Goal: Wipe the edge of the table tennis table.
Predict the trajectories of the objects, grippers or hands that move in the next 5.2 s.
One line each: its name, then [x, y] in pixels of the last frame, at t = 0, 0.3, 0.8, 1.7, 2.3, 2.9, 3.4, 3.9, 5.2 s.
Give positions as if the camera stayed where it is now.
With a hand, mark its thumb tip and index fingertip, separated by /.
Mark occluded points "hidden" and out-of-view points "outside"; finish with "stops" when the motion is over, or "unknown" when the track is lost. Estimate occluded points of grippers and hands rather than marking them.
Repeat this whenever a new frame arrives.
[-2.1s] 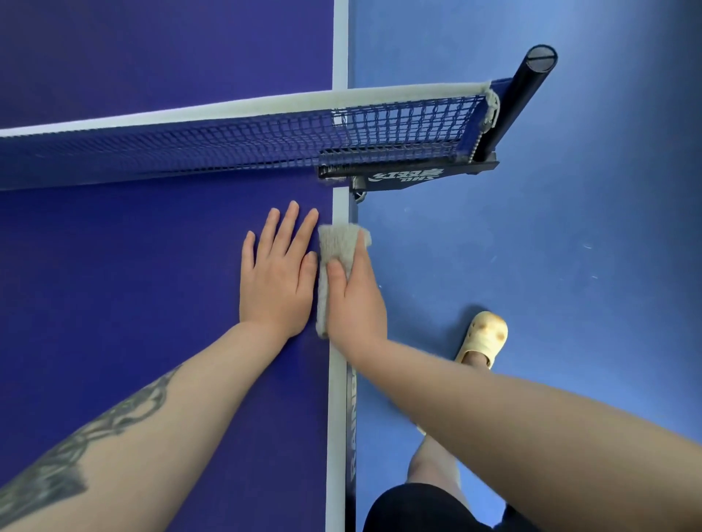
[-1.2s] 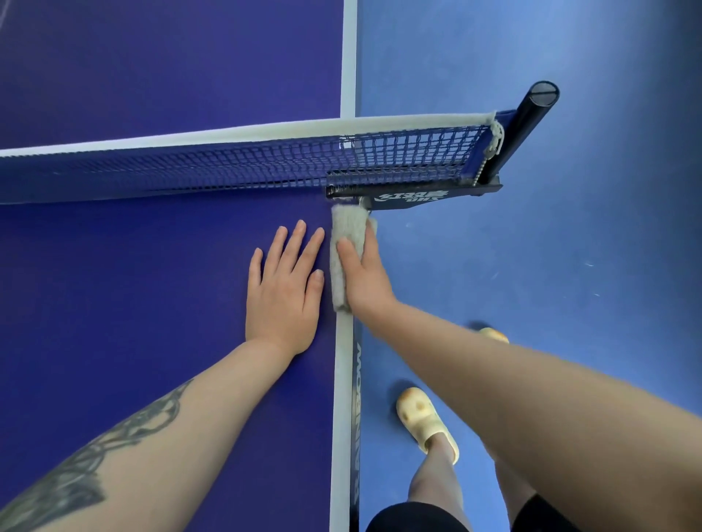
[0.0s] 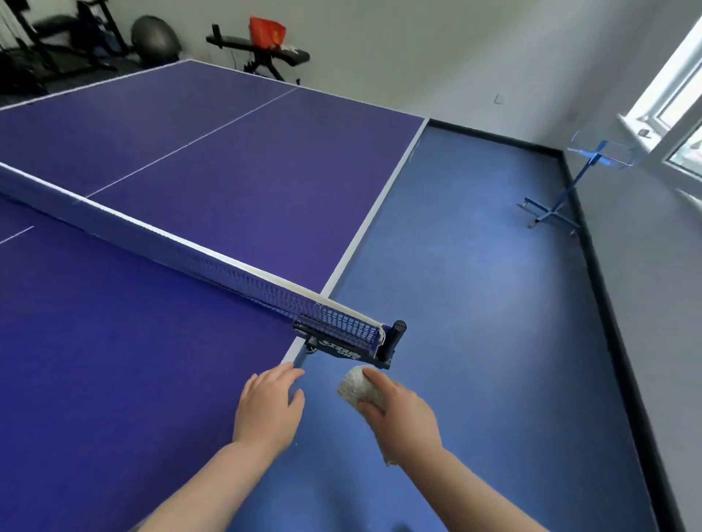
gray cleaning cloth: [363, 397] [432, 379] [446, 305] [330, 295] [328, 288] [344, 258] [348, 250] [347, 252] [374, 210]
left hand: [297, 381]/[302, 360] [392, 350]/[398, 334] [403, 279]/[406, 267] [321, 259]/[322, 243] [327, 251]/[324, 240] [326, 247]/[320, 237] [324, 249]/[320, 239] [329, 249]/[324, 239] [356, 195]/[353, 187]
right hand: [364, 395]/[363, 364] [433, 376]/[428, 352] [447, 304]/[442, 283] [336, 282]/[335, 291] [329, 283]/[343, 286] [343, 256]/[356, 259] [349, 248]/[360, 252] [349, 248]/[360, 250] [374, 207]/[383, 211]

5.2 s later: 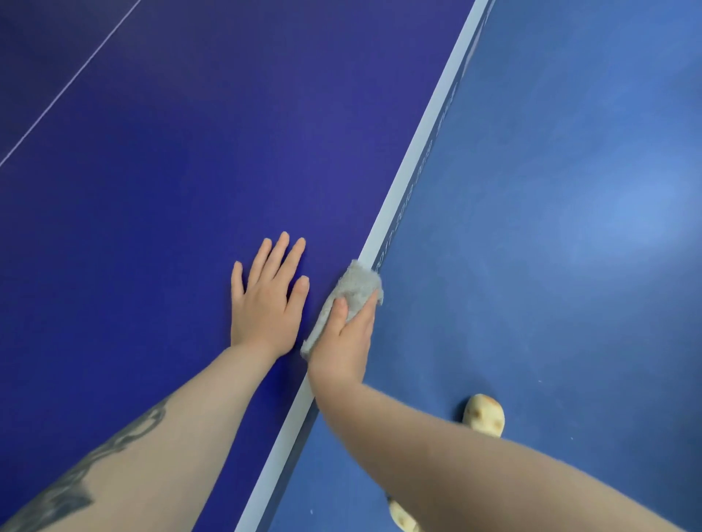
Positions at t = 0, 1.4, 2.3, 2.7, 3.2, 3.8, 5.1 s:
gray cleaning cloth: [349, 295] [399, 198] [420, 138] [406, 161] [419, 137] [453, 99] [447, 69]
left hand: [297, 274]/[295, 239] [324, 207]/[331, 177] [361, 169]/[368, 141] [383, 138]/[395, 113] [396, 101]/[407, 73] [398, 86]/[404, 64] [407, 66]/[413, 46]
right hand: [345, 299]/[376, 285] [400, 201]/[402, 206] [419, 133]/[424, 150] [401, 156]/[424, 153] [416, 131]/[435, 134] [454, 95]/[444, 114] [444, 62]/[459, 71]

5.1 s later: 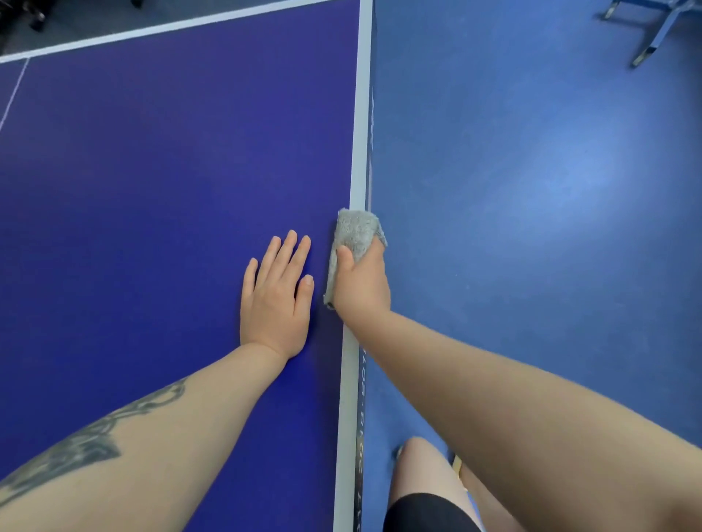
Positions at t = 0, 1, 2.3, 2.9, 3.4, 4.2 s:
gray cleaning cloth: [351, 243] [355, 239] [357, 174] [356, 177] [356, 184] [363, 80]
left hand: [304, 274]/[302, 237] [305, 276]/[301, 240] [312, 211]/[302, 186] [325, 153]/[323, 125] [326, 152]/[322, 127] [325, 88]/[314, 67]
right hand: [344, 244]/[365, 234] [346, 238]/[373, 219] [350, 167]/[371, 160] [353, 173]/[369, 157] [350, 183]/[369, 158] [361, 75]/[371, 68]

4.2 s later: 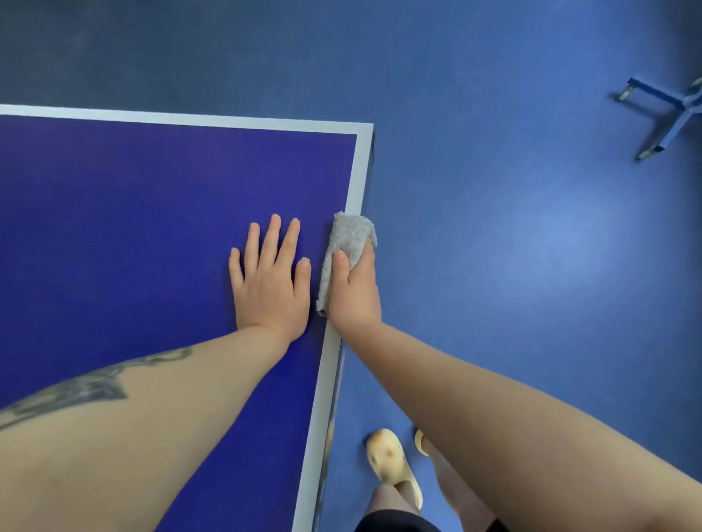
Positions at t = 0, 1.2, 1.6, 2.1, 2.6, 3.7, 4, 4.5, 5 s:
gray cleaning cloth: [346, 248] [341, 267] [343, 244] [349, 199] [370, 122] [354, 114] [343, 142] [323, 150] [306, 144]
left hand: [298, 258]/[288, 223] [299, 258]/[289, 225] [298, 260]/[287, 228] [290, 213]/[281, 185] [317, 147]/[301, 119] [311, 153]/[267, 161] [311, 148]/[267, 158] [313, 138]/[268, 158] [313, 148]/[276, 170]
right hand: [343, 249]/[357, 228] [332, 265]/[356, 242] [335, 241]/[360, 219] [330, 197]/[371, 174] [374, 123]/[370, 130] [348, 106]/[347, 118] [335, 126]/[330, 145] [318, 136]/[313, 146] [304, 135]/[310, 153]

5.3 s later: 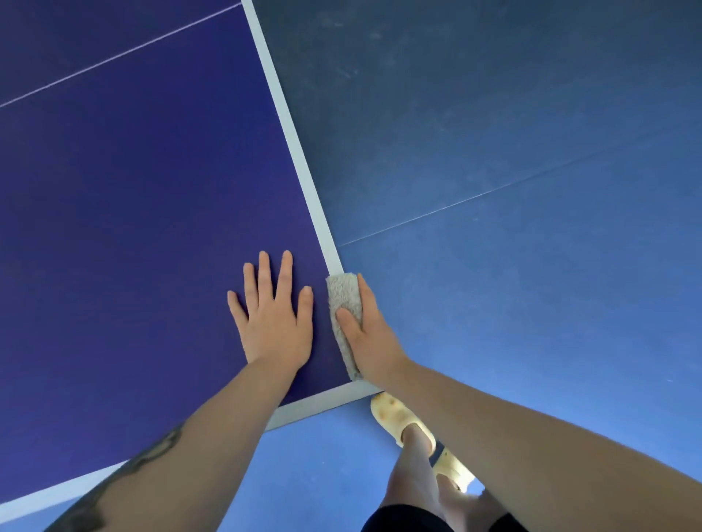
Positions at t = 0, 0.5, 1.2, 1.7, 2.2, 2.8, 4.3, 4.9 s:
gray cleaning cloth: [346, 310] [337, 280] [333, 279] [325, 249] [318, 227] [313, 214] [305, 187] [288, 139]
left hand: [301, 288]/[283, 254] [301, 284]/[282, 251] [296, 216]/[286, 184] [292, 185]/[281, 156] [292, 182]/[281, 156] [258, 149]/[241, 127] [256, 141]/[239, 126] [252, 129]/[233, 112]
right hand: [340, 306]/[356, 273] [326, 271]/[344, 249] [329, 268]/[344, 247] [321, 237]/[331, 224] [315, 214]/[325, 203] [309, 201]/[324, 193] [299, 178]/[316, 168] [280, 124]/[297, 125]

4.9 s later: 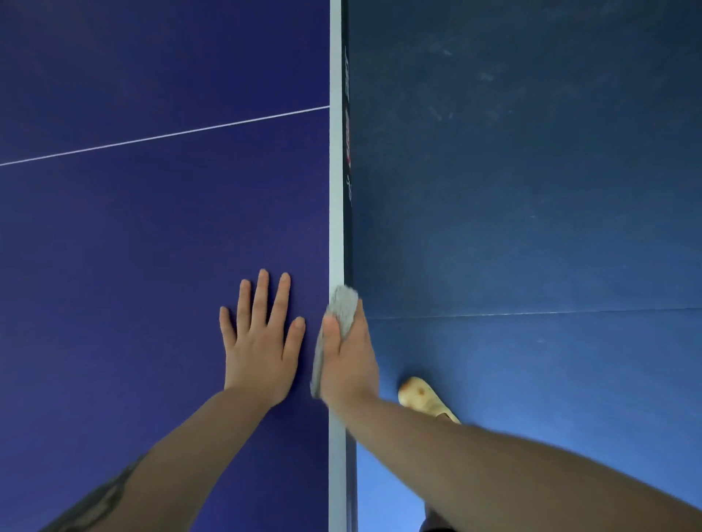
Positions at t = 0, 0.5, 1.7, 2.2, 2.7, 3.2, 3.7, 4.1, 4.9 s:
gray cleaning cloth: [337, 322] [337, 246] [337, 211] [337, 203] [338, 154] [337, 149] [337, 136] [335, 95] [338, 74]
left hand: [292, 318]/[277, 276] [295, 256]/[281, 220] [299, 200]/[294, 165] [302, 157]/[296, 127] [305, 152]/[297, 129] [303, 155]/[296, 131] [304, 158]/[297, 134] [300, 110]/[291, 90] [301, 54]/[291, 36]
right hand: [330, 312]/[354, 292] [326, 234]/[353, 224] [328, 202]/[348, 196] [331, 190]/[352, 186] [332, 143]/[348, 143] [330, 137]/[346, 136] [329, 120]/[348, 122] [330, 74]/[345, 88] [332, 53]/[345, 68]

